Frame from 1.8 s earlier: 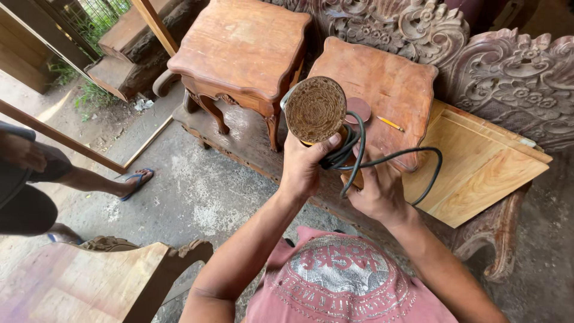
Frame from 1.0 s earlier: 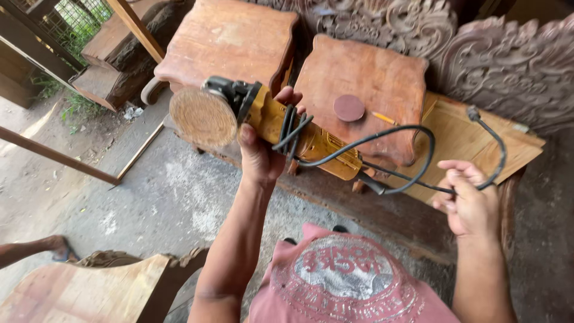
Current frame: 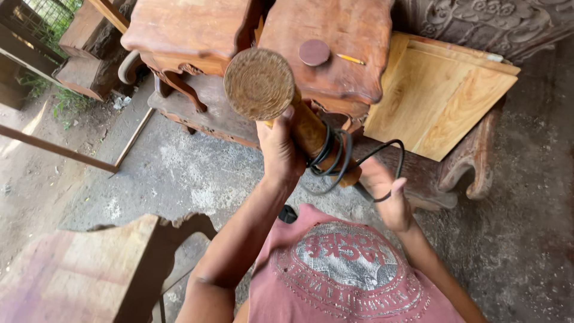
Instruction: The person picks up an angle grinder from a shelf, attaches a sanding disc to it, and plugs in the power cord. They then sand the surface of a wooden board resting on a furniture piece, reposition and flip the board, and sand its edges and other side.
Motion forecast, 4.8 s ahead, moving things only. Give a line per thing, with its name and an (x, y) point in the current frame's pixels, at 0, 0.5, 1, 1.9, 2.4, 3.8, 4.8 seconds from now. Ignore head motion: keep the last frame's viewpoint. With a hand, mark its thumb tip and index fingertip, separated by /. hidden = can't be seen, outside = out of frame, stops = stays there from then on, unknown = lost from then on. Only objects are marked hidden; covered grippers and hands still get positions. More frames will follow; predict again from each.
yellow angle grinder: (307, 128) (339, 168) (283, 139) (283, 183) (271, 173) (276, 176) (279, 181)
worn tan disc pad: (259, 84) (339, 132) (170, 98) (282, 134) hidden hidden (283, 131)
black power cord: (372, 154) (345, 197) (374, 186) (277, 242) (260, 231) (238, 231) (229, 235)
left hand: (289, 112)/(284, 96) (336, 154)/(283, 120) (215, 114)/(263, 83) (293, 148)/(277, 125) (287, 130)/(274, 106) (298, 147)/(289, 123) (299, 148)/(301, 132)
right hand: (406, 182)/(368, 163) (339, 233)/(337, 204) (395, 175)/(393, 172) (266, 157)/(268, 113) (275, 99)/(288, 90) (303, 88)/(311, 102) (273, 116)/(289, 101)

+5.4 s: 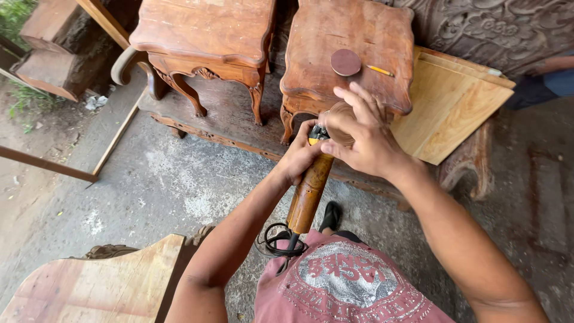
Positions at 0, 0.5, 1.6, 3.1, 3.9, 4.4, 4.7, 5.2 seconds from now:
yellow angle grinder: (312, 179) (318, 121) (299, 97) (346, 126) (372, 208) (354, 210) (347, 207) (344, 202)
worn tan disc pad: (339, 124) (345, 41) (350, 14) (364, 37) stops
maroon sanding disc: (345, 62) (345, 62) (345, 62) (337, 59) (370, 151) (338, 150) (332, 149) (331, 144)
black power cord: (282, 241) (304, 182) (278, 146) (358, 168) (399, 261) (380, 272) (371, 273) (362, 266)
left hand: (330, 140)/(323, 123) (329, 77)/(321, 66) (311, 59)/(306, 56) (339, 93)/(323, 82) (362, 171)/(340, 157) (343, 173)/(325, 159) (338, 171)/(321, 157) (339, 163)/(320, 148)
right hand: (324, 141)/(332, 107) (334, 77)/(321, 46) (353, 39)/(338, 12) (336, 41)/(343, 53) (366, 145)/(374, 119) (346, 146)/(352, 133) (342, 143)/(359, 124) (342, 140)/(356, 122)

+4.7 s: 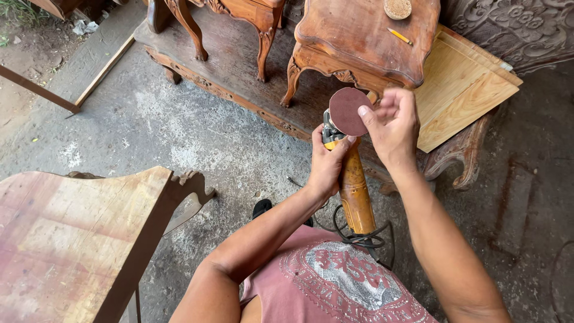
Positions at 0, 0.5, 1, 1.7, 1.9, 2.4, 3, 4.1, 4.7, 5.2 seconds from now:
yellow angle grinder: (351, 175) (350, 169) (348, 157) (346, 159) (346, 165) (355, 161) (349, 156) (298, 149) (293, 144) (285, 141)
maroon sanding disc: (351, 111) (358, 102) (369, 94) (394, 103) (397, 108) (406, 120) (403, 117) (330, 109) hidden hidden
black power cord: (363, 239) (357, 231) (338, 222) (317, 221) (315, 220) (314, 218) (309, 218) (277, 212) (283, 206) (277, 202)
left hand: (350, 137)/(332, 123) (353, 129)/(334, 112) (357, 120)/(338, 97) (375, 127)/(352, 92) (380, 133)/(360, 93) (388, 137)/(372, 95) (385, 135)/(372, 92) (335, 119)/(314, 76) (318, 107)/(297, 70) (310, 108)/(292, 67)
right hand: (361, 108)/(382, 91) (366, 101)/(385, 85) (379, 90)/(397, 59) (395, 86)/(422, 56) (358, 113)/(373, 91) (433, 50)/(447, 49) (406, 94)/(426, 64) (313, 72)/(329, 78) (279, 102)/(300, 91) (281, 71)/(301, 77)

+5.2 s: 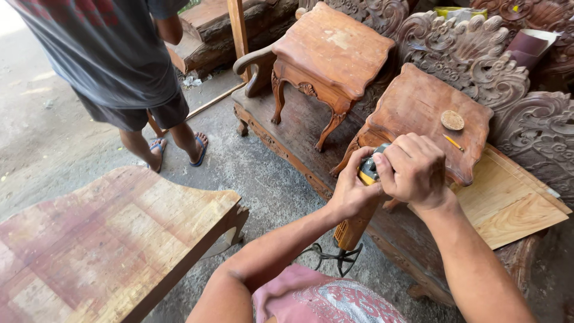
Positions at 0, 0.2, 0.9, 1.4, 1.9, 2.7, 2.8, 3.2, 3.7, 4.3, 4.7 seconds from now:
yellow angle grinder: (361, 205) (358, 203) (343, 201) (281, 299) outside outside outside (21, 272) (47, 272) outside outside
maroon sanding disc: hidden hidden (324, 154) (202, 301) outside outside outside outside (39, 242) outside outside
black power cord: (336, 257) (332, 256) (345, 277) outside outside outside outside outside outside outside outside
left hand: (385, 184)/(375, 152) (380, 185)/(373, 152) (338, 166)/(351, 155) (314, 291)/(303, 264) outside/(7, 312) outside/(5, 274) (8, 270)/(15, 267) (50, 285)/(17, 274) (74, 292)/(40, 266) outside outside
right hand: (379, 153)/(392, 160) (380, 147)/(390, 158) (333, 236)/(334, 211) outside/(318, 271) outside/(354, 322) outside outside outside outside outside outside

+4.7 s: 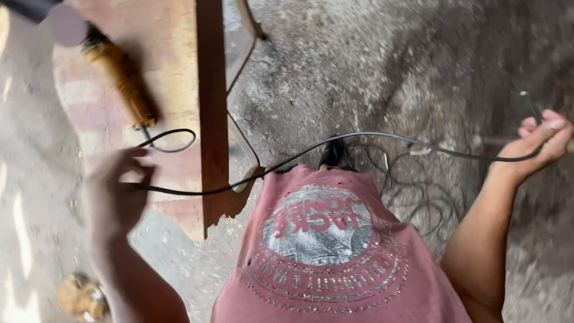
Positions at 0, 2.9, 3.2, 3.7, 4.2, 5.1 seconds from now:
yellow angle grinder: (117, 76) (219, 154) (294, 197) (313, 194) (333, 223) (345, 244)
maroon sanding disc: (67, 25) (188, 164) (283, 218) (281, 216) (298, 241) (310, 276)
black power cord: (332, 139) (350, 226) (379, 247) (396, 278) (384, 305) (383, 322)
left hand: (151, 169)/(144, 153) (200, 160)/(235, 147) (281, 197)/(309, 187) (314, 189)/(330, 184) (333, 225)/(355, 222) (346, 244)/(373, 246)
right hand: (548, 123)/(537, 122) (442, 316)/(441, 317) outside outside (384, 297)/(386, 284) (377, 303)/(383, 281)

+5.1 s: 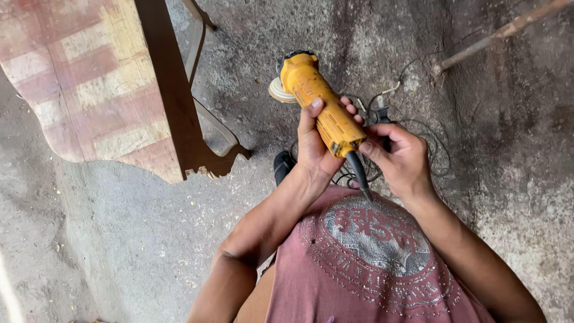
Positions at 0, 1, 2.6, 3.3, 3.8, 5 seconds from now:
yellow angle grinder: (318, 103) (317, 101) (317, 127) (417, 85) outside (302, 64)
maroon sanding disc: (281, 91) hidden (295, 86) hidden hidden outside
black power cord: (377, 166) (354, 201) (382, 158) (413, 172) (398, 122) (439, 203)
left hand: (319, 101)/(345, 100) (304, 118)/(340, 95) (328, 155)/(331, 143) (436, 131)/(432, 101) outside (329, 90)/(325, 75)
right hand: (364, 145)/(366, 131) (350, 167)/(369, 150) (451, 158)/(448, 165) (403, 192)/(398, 179) (553, 268)/(554, 272) (549, 255)/(539, 254)

